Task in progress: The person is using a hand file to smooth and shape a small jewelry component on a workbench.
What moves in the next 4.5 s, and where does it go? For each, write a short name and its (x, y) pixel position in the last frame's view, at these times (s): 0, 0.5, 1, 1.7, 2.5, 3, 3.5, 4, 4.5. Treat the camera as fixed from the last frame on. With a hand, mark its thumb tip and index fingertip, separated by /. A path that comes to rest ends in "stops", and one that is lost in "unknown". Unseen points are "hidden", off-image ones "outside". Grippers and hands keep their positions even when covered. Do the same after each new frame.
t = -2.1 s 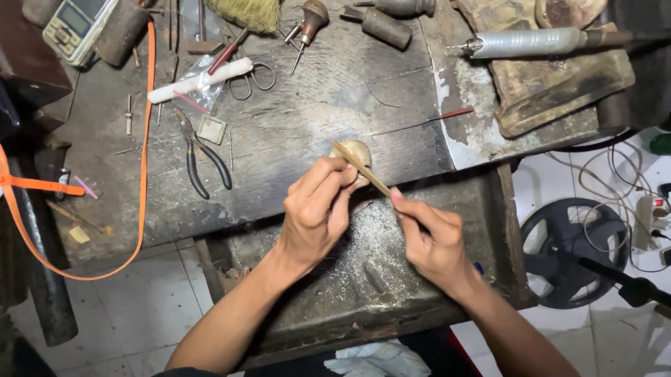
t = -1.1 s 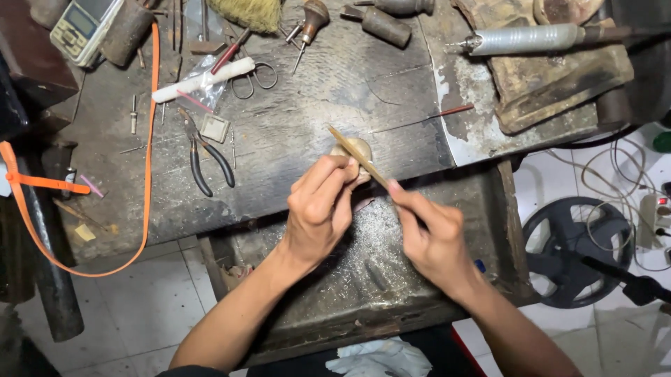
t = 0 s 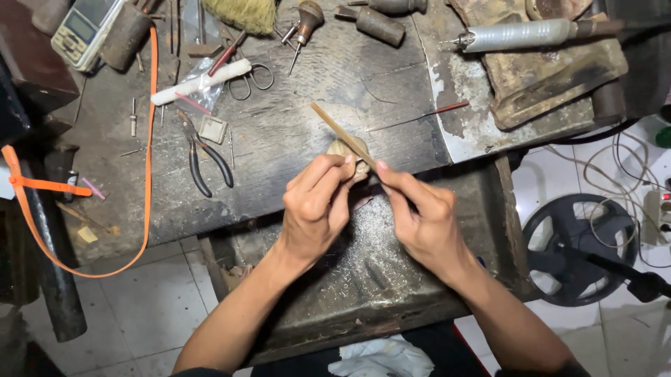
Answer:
large flat hand file: (360, 154) (363, 158) (373, 168) (377, 176) (390, 128) (386, 128) (391, 134) stops
silver ring: (360, 167) (360, 167) (361, 167) (361, 169) (356, 169) (336, 205) (348, 213) (349, 213) (352, 218)
left hand: (353, 171)/(353, 178) (351, 170)/(352, 178) (353, 172)/(353, 179) (355, 171)/(352, 179) (358, 178)/(345, 172) (340, 218)/(334, 191) (342, 217)/(344, 208) (338, 213)/(341, 190) (357, 232)/(344, 185)
right hand: (393, 189)/(373, 178) (395, 195)/(378, 186) (401, 205)/(385, 193) (402, 207)/(389, 200) (415, 170)/(404, 149) (412, 149)/(407, 149) (356, 215)/(357, 207) (354, 215)/(351, 214) (356, 219)/(357, 219)

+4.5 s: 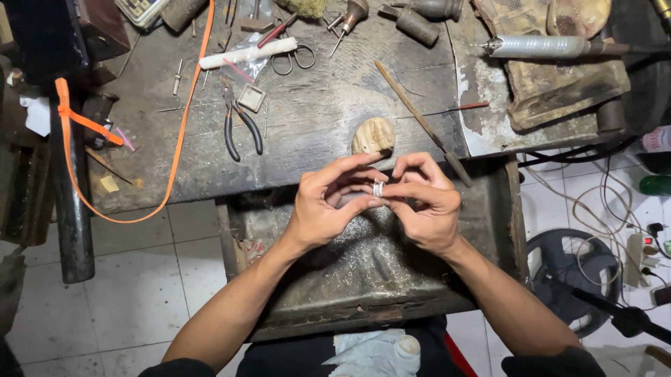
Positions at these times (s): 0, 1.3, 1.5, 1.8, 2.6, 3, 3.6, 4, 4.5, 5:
silver ring: (379, 190) (382, 188) (394, 184) (387, 188) (372, 193) (361, 192) (356, 181) (361, 180) (391, 127) (396, 132)
red-handled needle file: (445, 111) (445, 111) (445, 111) (445, 111) (445, 111) (445, 111) (439, 150) (437, 149) (421, 173) (407, 163)
left hand: (384, 201)/(376, 156) (377, 197)/(376, 164) (366, 189)/(363, 208) (381, 204)/(380, 168) (377, 200)/(376, 174) (361, 193)/(359, 157) (361, 193)/(352, 151) (359, 182)/(361, 170) (392, 138)/(398, 101) (392, 134)/(396, 127)
right hand: (380, 193)/(382, 192) (380, 194)/(382, 198) (388, 189)/(392, 192) (386, 190)/(391, 196) (423, 163)/(424, 158) (452, 106)/(447, 83) (426, 163)/(445, 143) (440, 167)/(434, 152) (430, 195)/(423, 177) (418, 175)/(405, 164)

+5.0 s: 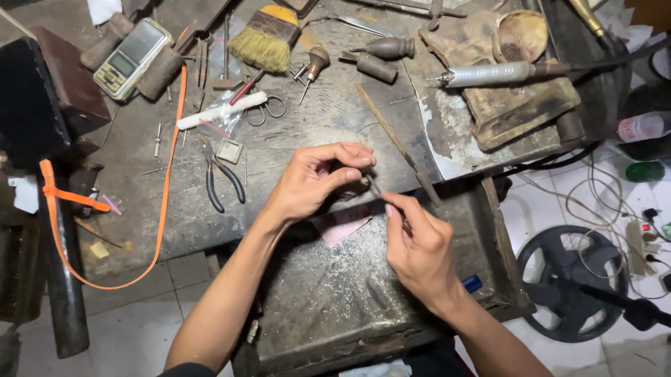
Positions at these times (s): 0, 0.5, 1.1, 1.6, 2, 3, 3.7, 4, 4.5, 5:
red-handled needle file: (382, 197) (373, 178) (384, 213) (381, 209) (381, 211) (368, 183) (370, 185) (370, 188) (369, 183) (379, 208)
left hand: (362, 173)/(365, 166) (363, 174)/(363, 171) (360, 177)/(360, 174) (358, 176)/(357, 175) (358, 176)/(356, 174) (354, 178)/(352, 173) (356, 174)/(353, 170) (360, 175)/(354, 173) stops
right hand: (393, 208)/(379, 200) (382, 190)/(372, 187) (390, 225)/(378, 219) (384, 214)/(374, 211) (384, 220)/(374, 217) (372, 192)/(363, 189) (379, 189)/(369, 188) (380, 192)/(370, 191) (375, 187)/(366, 185) (383, 212)/(374, 209)

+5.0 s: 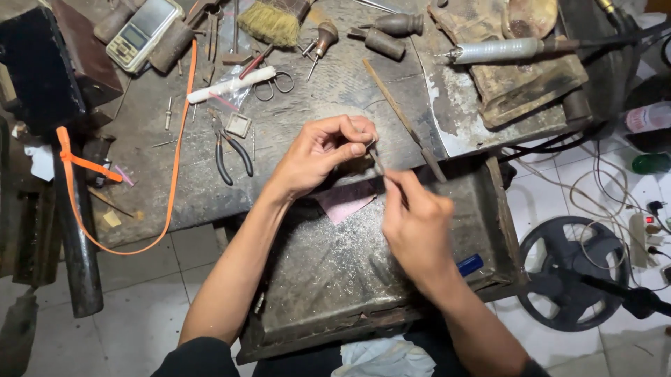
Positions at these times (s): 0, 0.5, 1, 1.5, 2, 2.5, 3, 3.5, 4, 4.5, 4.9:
red-handled needle file: (385, 177) (372, 152) (385, 179) (376, 165) (390, 184) (374, 155) (380, 166) (386, 179) (376, 154) (387, 184) (382, 168)
left hand: (367, 149)/(365, 146) (365, 146)/(372, 137) (360, 144)/(352, 142) (365, 149)/(353, 144) (365, 148)/(345, 150) (368, 151)/(353, 149) (368, 151)/(359, 147) (366, 151)/(355, 150) (367, 148)/(355, 145) (362, 151)/(349, 149) (362, 147)/(349, 145)
right hand: (389, 184)/(379, 181) (380, 159)/(371, 153) (394, 200)/(381, 186) (385, 180)/(373, 169) (398, 204)/(389, 183) (386, 166)/(373, 155) (383, 178)/(374, 168) (395, 197)/(383, 187) (383, 163)/(373, 155) (398, 204)/(385, 191) (392, 177)/(383, 169)

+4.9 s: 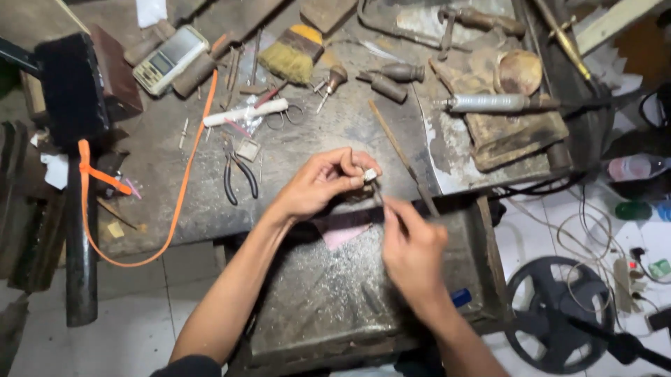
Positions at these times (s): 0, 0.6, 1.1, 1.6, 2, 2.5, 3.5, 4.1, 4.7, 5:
red-handled needle file: (382, 202) (385, 216) (375, 190) (379, 193) (381, 207) (375, 185) (385, 216) (375, 187) (387, 208) (391, 216)
left hand: (364, 181)/(352, 178) (365, 184)/(347, 186) (370, 182)/(361, 177) (369, 186)/(362, 177) (368, 181)/(371, 166) (370, 182)/(364, 179) (368, 184)/(362, 182) (368, 184)/(361, 181) (368, 184)/(361, 182) (366, 180)/(352, 183)
right hand: (390, 211)/(382, 203) (391, 234)/(384, 217) (385, 203)/(375, 197) (385, 206)/(376, 197) (389, 224)/(379, 216) (382, 198)/(372, 193) (393, 235)/(382, 226) (381, 200)/(372, 193) (396, 225)/(387, 219) (399, 234)/(394, 217)

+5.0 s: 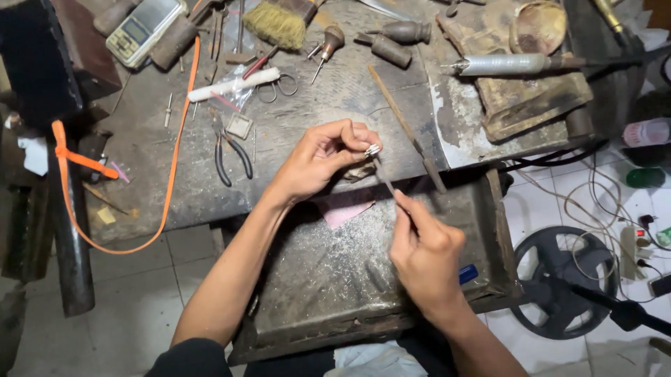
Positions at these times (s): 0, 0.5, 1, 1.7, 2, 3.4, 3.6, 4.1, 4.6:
red-handled needle file: (393, 192) (382, 171) (377, 159) (376, 159) (382, 173) (393, 194) (379, 159) (385, 177) (393, 189)
left hand: (365, 154)/(350, 157) (369, 157)/(363, 155) stops
right hand: (402, 210)/(397, 193) (394, 189)/(384, 184) (385, 174)/(375, 166) (385, 172)/(376, 167) (393, 188)/(382, 179) (402, 213)/(393, 203) (388, 169)/(377, 165) (396, 197)/(384, 188) (403, 207)/(393, 199)

